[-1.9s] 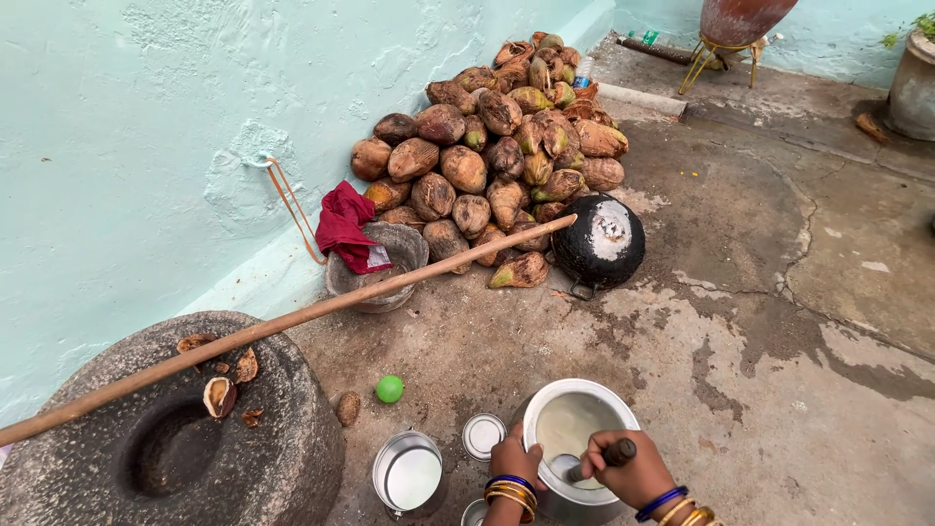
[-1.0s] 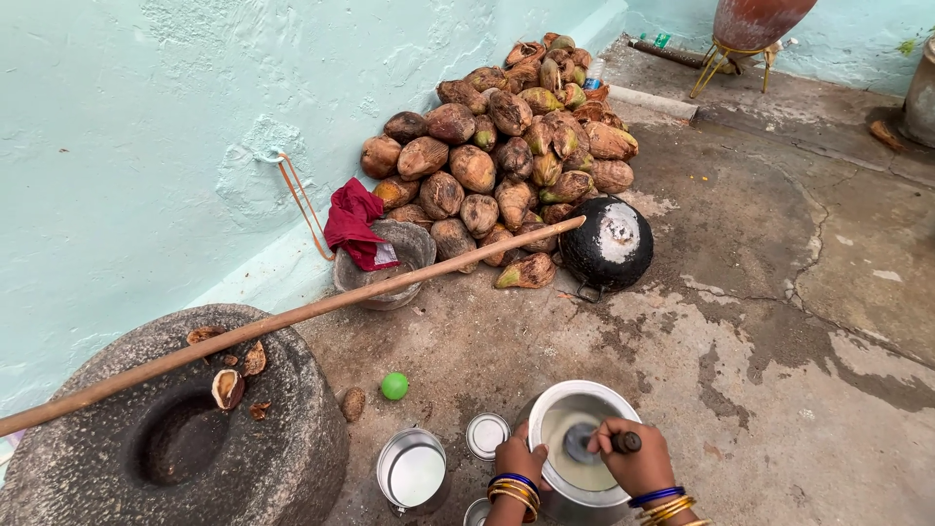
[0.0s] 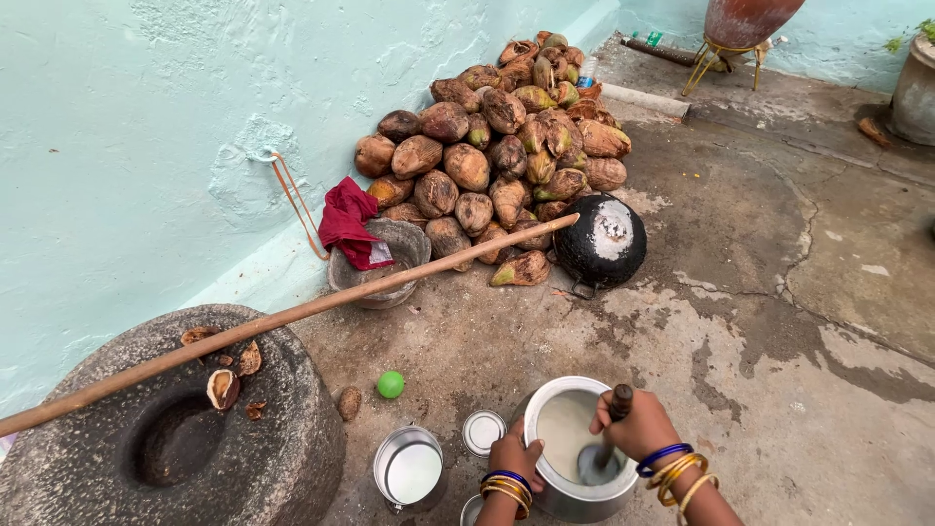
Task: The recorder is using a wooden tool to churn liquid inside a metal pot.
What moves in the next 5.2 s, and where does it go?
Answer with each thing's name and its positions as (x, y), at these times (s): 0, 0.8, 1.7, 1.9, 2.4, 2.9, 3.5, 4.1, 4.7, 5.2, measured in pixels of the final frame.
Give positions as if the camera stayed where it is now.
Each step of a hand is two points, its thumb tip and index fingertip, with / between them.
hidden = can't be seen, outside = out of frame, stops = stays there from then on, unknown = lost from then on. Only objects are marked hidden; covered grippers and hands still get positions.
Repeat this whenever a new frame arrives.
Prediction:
dark wooden churner: (609, 432) (610, 424) (597, 434) (608, 418) (590, 448) (597, 432) (594, 457) (605, 440) (587, 440) (567, 448)
left hand: (541, 446)/(524, 420) (537, 446)/(525, 418) (537, 445)/(523, 419) (537, 445)/(522, 420) (538, 447)/(523, 421) (538, 446)/(523, 422) (538, 448)/(524, 422) (539, 449)/(524, 423) (539, 448)/(523, 422) (536, 388)/(541, 360)
right hand: (606, 433)/(613, 428) (607, 425)/(615, 426) (601, 440)/(616, 430) (607, 422)/(618, 423) (591, 458)/(604, 449) (596, 436)/(600, 439) (595, 454)/(602, 455) (602, 449)/(619, 435) (590, 451)/(596, 454) (600, 437)/(582, 405)

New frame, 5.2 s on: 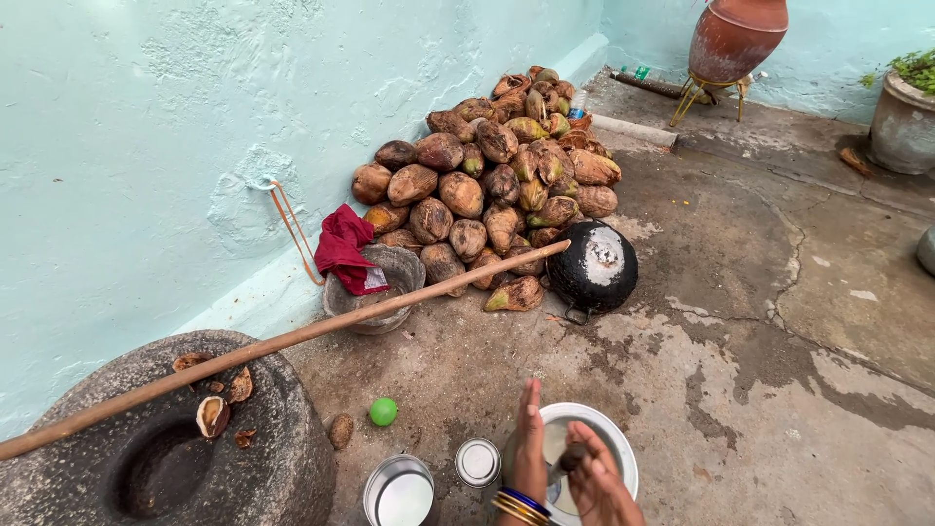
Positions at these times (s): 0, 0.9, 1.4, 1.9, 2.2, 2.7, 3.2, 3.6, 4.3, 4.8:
dark wooden churner: (561, 470) (553, 461) (579, 451) (588, 455) (567, 445) (593, 441) (599, 445) (595, 442) (591, 443) (587, 459)
left hand: (529, 409)/(535, 381) (539, 394)/(536, 364) (579, 417)/(577, 382) (614, 437)/(610, 408) (586, 402)/(583, 388) (596, 419)/(598, 388) (625, 438)/(628, 399) (610, 417)/(611, 380) (594, 428)/(594, 395) (596, 446)/(591, 406)
right hand: (594, 459)/(575, 427) (590, 431)/(566, 413) (627, 411)/(584, 383) (666, 382)/(622, 364) (631, 406)/(594, 383) (648, 385)/(609, 358) (676, 388)/(638, 364) (648, 384)/(607, 358) (642, 385)/(613, 356) (607, 427)/(587, 396)

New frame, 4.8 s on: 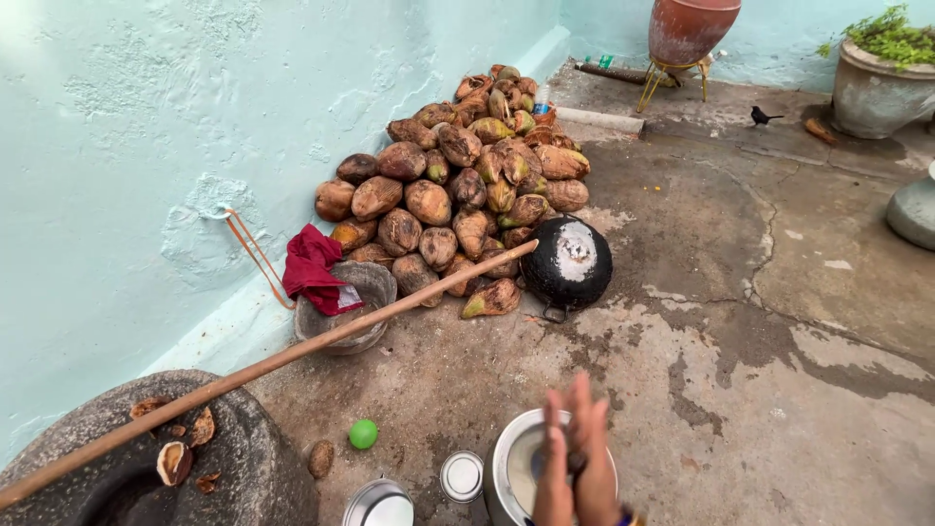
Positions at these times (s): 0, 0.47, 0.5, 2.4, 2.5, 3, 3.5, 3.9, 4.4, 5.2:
dark wooden churner: (567, 462) (544, 473) (541, 482) (568, 455) (566, 449) (597, 477) (586, 456) (577, 446) (576, 478) (577, 466)
left hand: (571, 450)/(565, 409) (518, 419)/(510, 376) (525, 421)/(521, 380) (570, 445)/(579, 410) (527, 422)/(555, 398) (523, 490)/(495, 455) (519, 477)/(502, 442) (526, 477)/(505, 444) stops
right hand: (585, 427)/(568, 396) (618, 416)/(576, 394) (616, 415)/(577, 392) (626, 415)/(584, 385) (597, 449)/(563, 414) (598, 475)/(609, 471) (580, 467)/(587, 466) (583, 459)/(592, 457) (580, 474)/(589, 466) (585, 479)/(588, 480)

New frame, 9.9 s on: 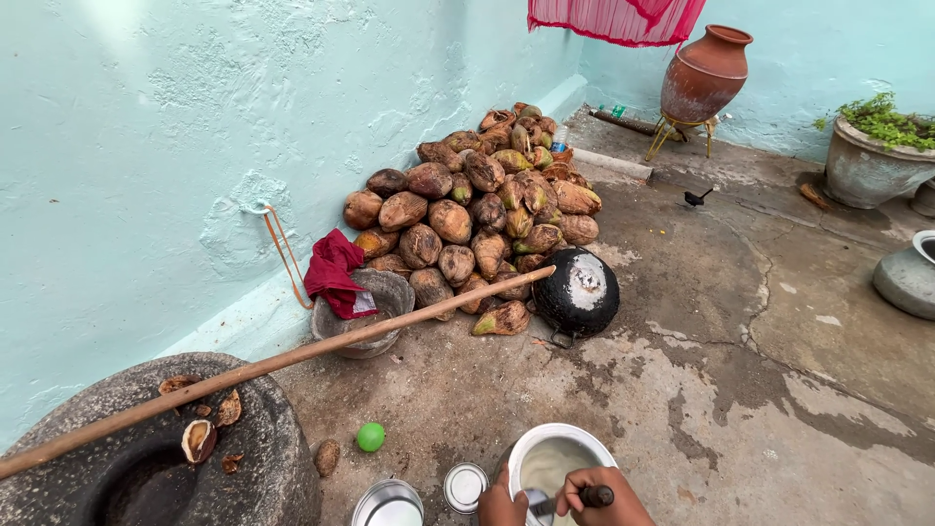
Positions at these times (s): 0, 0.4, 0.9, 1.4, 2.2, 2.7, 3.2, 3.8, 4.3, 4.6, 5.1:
dark wooden churner: (568, 501) (569, 498) (581, 493) (580, 488) (583, 473) (576, 497) (567, 484) (585, 478) (595, 490) (576, 478) (595, 478)
right hand: (584, 503)/(586, 502) (582, 502)/(585, 501) (596, 502)/(595, 504) (585, 498)/(584, 497) (583, 482)/(588, 481) (576, 486)/(575, 489) (571, 487)/(577, 487) (581, 487)/(580, 488) (585, 489)/(579, 486) (576, 490)/(573, 490) (580, 483)/(577, 483)

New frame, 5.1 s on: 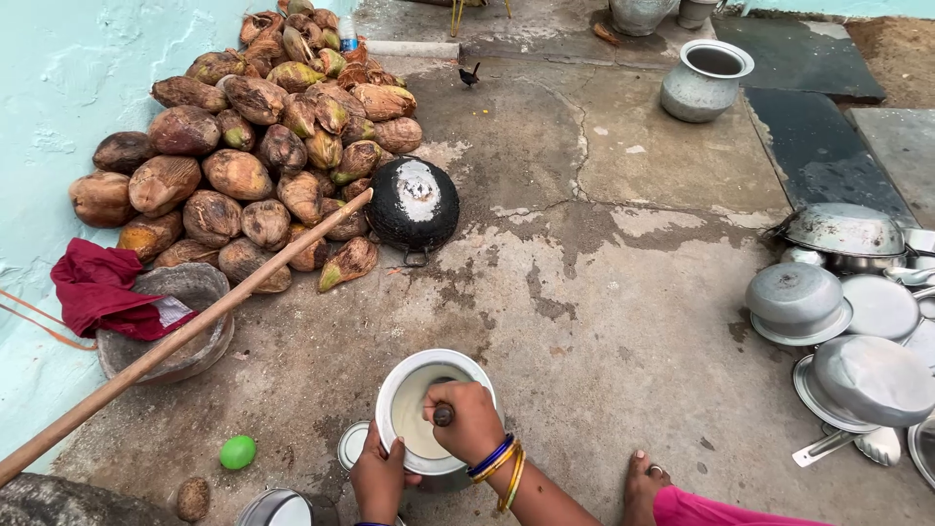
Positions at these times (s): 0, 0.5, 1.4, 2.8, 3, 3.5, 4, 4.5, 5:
dark wooden churner: (443, 408) (438, 426) (425, 430) (421, 415) (414, 440) (419, 425) (425, 414) (426, 426) (413, 423)
right hand: (430, 420)/(427, 422) (429, 434)/(425, 432) (421, 436)/(416, 438) (418, 426)/(411, 432) (415, 440)/(411, 441) (418, 434)/(412, 439) (417, 425)/(412, 428) (423, 428)/(416, 429) (412, 428)/(409, 433)

